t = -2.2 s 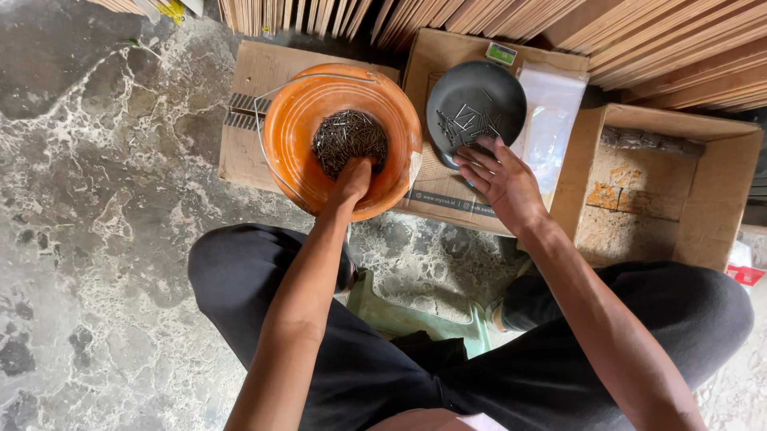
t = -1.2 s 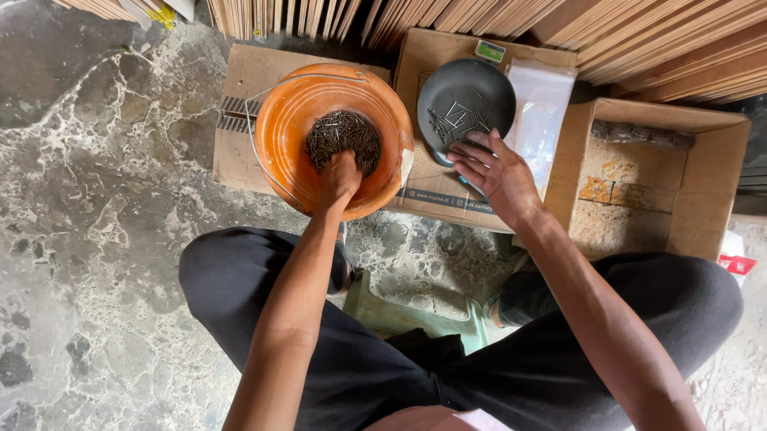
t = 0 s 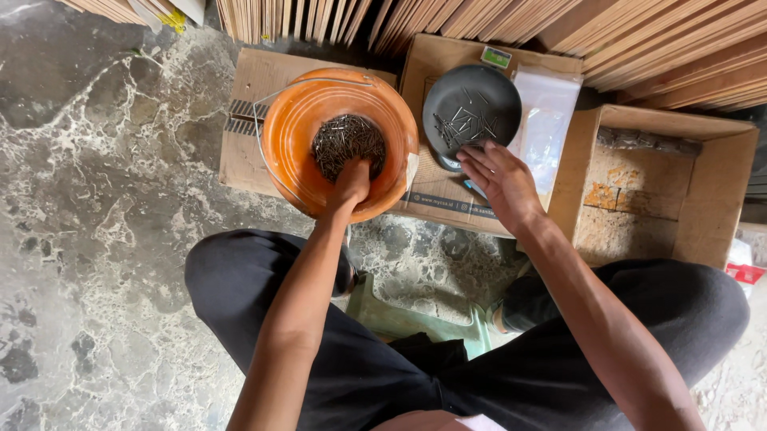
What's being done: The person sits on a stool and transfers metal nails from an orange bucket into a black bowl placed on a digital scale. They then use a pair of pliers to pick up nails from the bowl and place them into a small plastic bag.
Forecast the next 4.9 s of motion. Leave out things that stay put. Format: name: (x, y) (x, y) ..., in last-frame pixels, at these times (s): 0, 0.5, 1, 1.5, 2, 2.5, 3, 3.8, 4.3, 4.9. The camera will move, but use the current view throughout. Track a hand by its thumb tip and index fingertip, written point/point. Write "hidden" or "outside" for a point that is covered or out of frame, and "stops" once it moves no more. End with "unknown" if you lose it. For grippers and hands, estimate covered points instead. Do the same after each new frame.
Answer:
pinch of metal nails: hidden hidden hidden hidden hidden hidden hidden (451, 163) (471, 155) hidden
left hand: (367, 175)/(371, 175) (371, 182)/(374, 189) (368, 168)/(361, 161) (459, 159)/(464, 156) (453, 131)/(452, 121) (365, 178)/(369, 177) (370, 179)/(370, 180) (445, 144)/(448, 138) (395, 115)/(396, 114) (357, 183)/(362, 158)
right hand: (488, 143)/(479, 142) (482, 148)/(467, 145) (484, 144)/(467, 145) (479, 146)/(466, 146) (502, 137)/(475, 141) (497, 136)/(480, 132) (487, 143)/(467, 140) (473, 148)/(454, 146) (485, 146)/(471, 145) (469, 154)/(469, 139)

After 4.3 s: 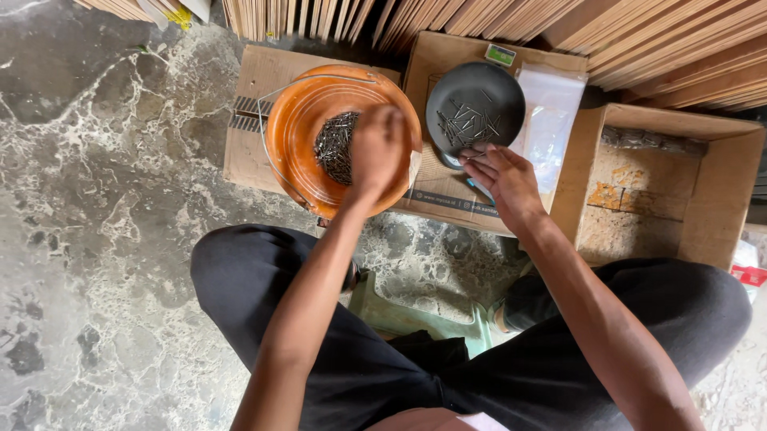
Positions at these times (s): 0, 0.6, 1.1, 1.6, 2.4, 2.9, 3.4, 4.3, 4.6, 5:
pinch of metal nails: hidden hidden hidden hidden (375, 128) (475, 153) hidden hidden hidden hidden
left hand: (400, 114)/(400, 114) (361, 182)/(366, 158) (358, 177)/(361, 169) (357, 166)/(360, 148) (376, 136)/(381, 126) (467, 167)/(483, 138) (369, 175)/(373, 162) (365, 181)/(369, 184) (364, 183)/(367, 185) (361, 183)/(363, 178)
right hand: (489, 146)/(475, 145) (474, 154)/(473, 139) (466, 156)/(462, 144) (467, 157)/(459, 148) (468, 159)/(460, 150) (480, 150)/(463, 150) (485, 144)/(478, 138) (477, 149)/(462, 147) stops

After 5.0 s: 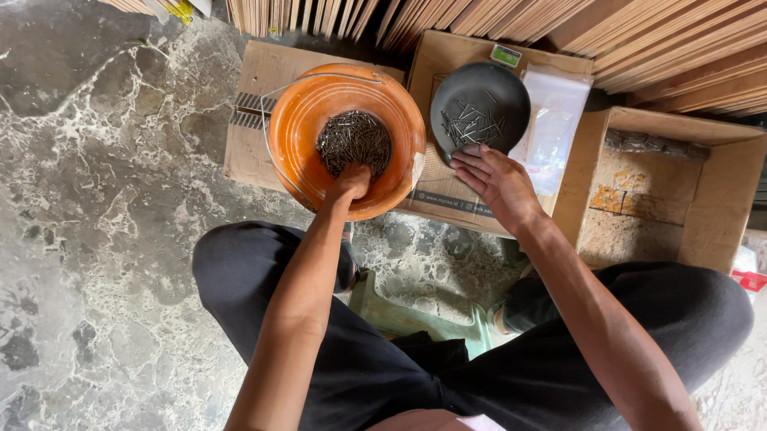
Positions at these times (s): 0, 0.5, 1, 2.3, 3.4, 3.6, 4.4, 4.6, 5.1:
pinch of metal nails: hidden (370, 131) (489, 159) hidden hidden hidden hidden hidden hidden
left hand: (363, 181)/(365, 176) (370, 139)/(374, 126) (474, 152)/(475, 132) (375, 177)/(373, 180) (386, 126)/(387, 127) (372, 174)/(373, 171) (365, 181)/(367, 184) (366, 179)/(367, 177) (372, 156)/(373, 149)
right hand: (481, 147)/(463, 149) (482, 147)/(465, 148) (507, 138)/(479, 142) (495, 138)/(471, 135) (497, 148)/(488, 144) (496, 148)/(490, 143) (487, 149)/(477, 145) (485, 148)/(474, 146) (481, 152)/(471, 144)

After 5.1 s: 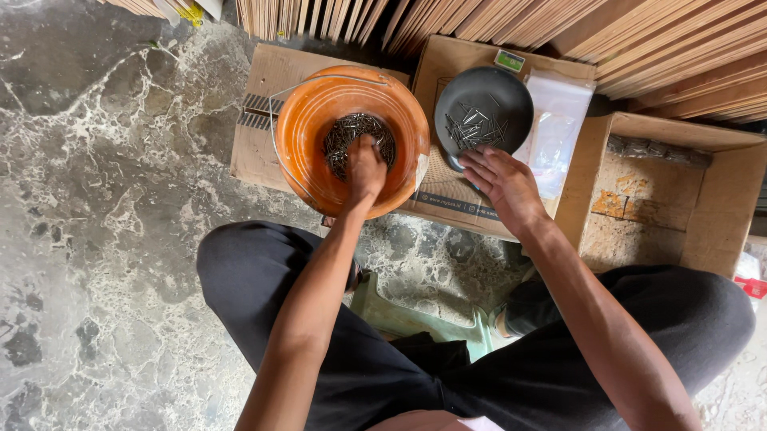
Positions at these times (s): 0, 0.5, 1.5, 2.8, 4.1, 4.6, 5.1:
pinch of metal nails: hidden hidden hidden hidden (366, 150) (451, 177) (488, 140)
left hand: (377, 158)/(379, 151) (477, 160)/(475, 150) (378, 185)/(379, 184) (372, 181)/(372, 174) (362, 160)/(365, 158) (445, 186)/(453, 181) (412, 117)/(409, 115)
right hand: (486, 154)/(475, 146) (492, 159)/(475, 151) (485, 152)/(479, 139) (482, 154)/(470, 147) (482, 175)/(464, 175) (466, 176)/(440, 181) (505, 146)/(497, 138)

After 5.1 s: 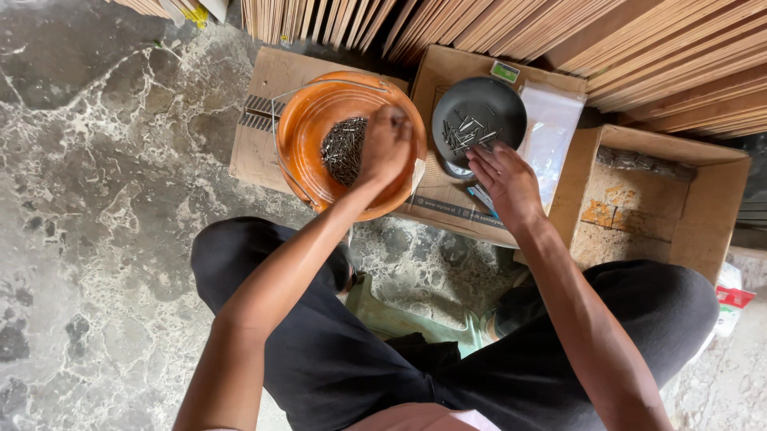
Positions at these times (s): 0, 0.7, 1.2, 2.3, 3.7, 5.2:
left hand: (411, 122)/(408, 120) (371, 183)/(374, 189) (368, 196)/(370, 192) (404, 138)/(401, 146) (375, 167)/(380, 141) (370, 189)/(372, 192)
right hand: (499, 151)/(492, 144) (497, 164)/(489, 150) (493, 163)/(484, 150) (492, 161)/(493, 148) (487, 165)/(481, 156) (492, 155)/(484, 143)

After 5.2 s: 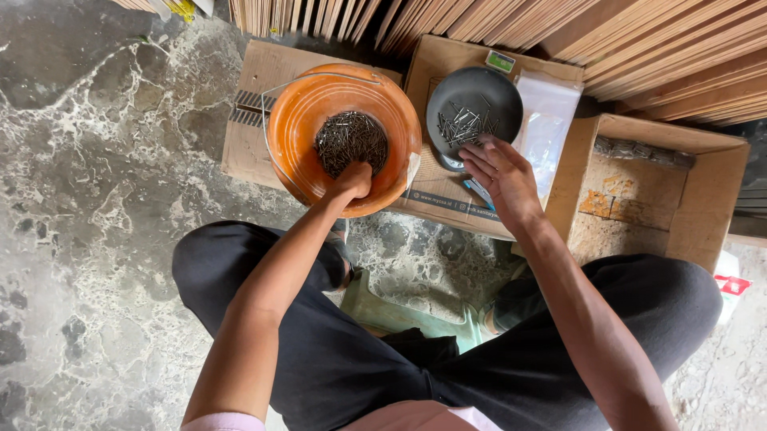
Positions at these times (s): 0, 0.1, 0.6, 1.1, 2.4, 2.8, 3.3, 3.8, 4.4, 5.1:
pinch of metal nails: hidden hidden hidden hidden hidden hidden (362, 142) (431, 166) (472, 153) hidden
left hand: (365, 184)/(367, 186) (365, 184)/(367, 187) (362, 175)/(366, 174) (371, 152)/(375, 130) (357, 177)/(361, 169) (358, 181)/(362, 182) (373, 170)/(377, 164) (434, 169)/(436, 164) (362, 174)/(364, 165) (362, 172)/(367, 176)
right hand: (488, 147)/(480, 134) (488, 146)/(479, 135) (487, 145)/(475, 140) (481, 147)/(470, 141) (481, 147)/(474, 133) (446, 174)/(436, 163) (428, 198)/(421, 179) (421, 182)/(420, 177) (474, 152)/(477, 138) (471, 153)/(467, 147)

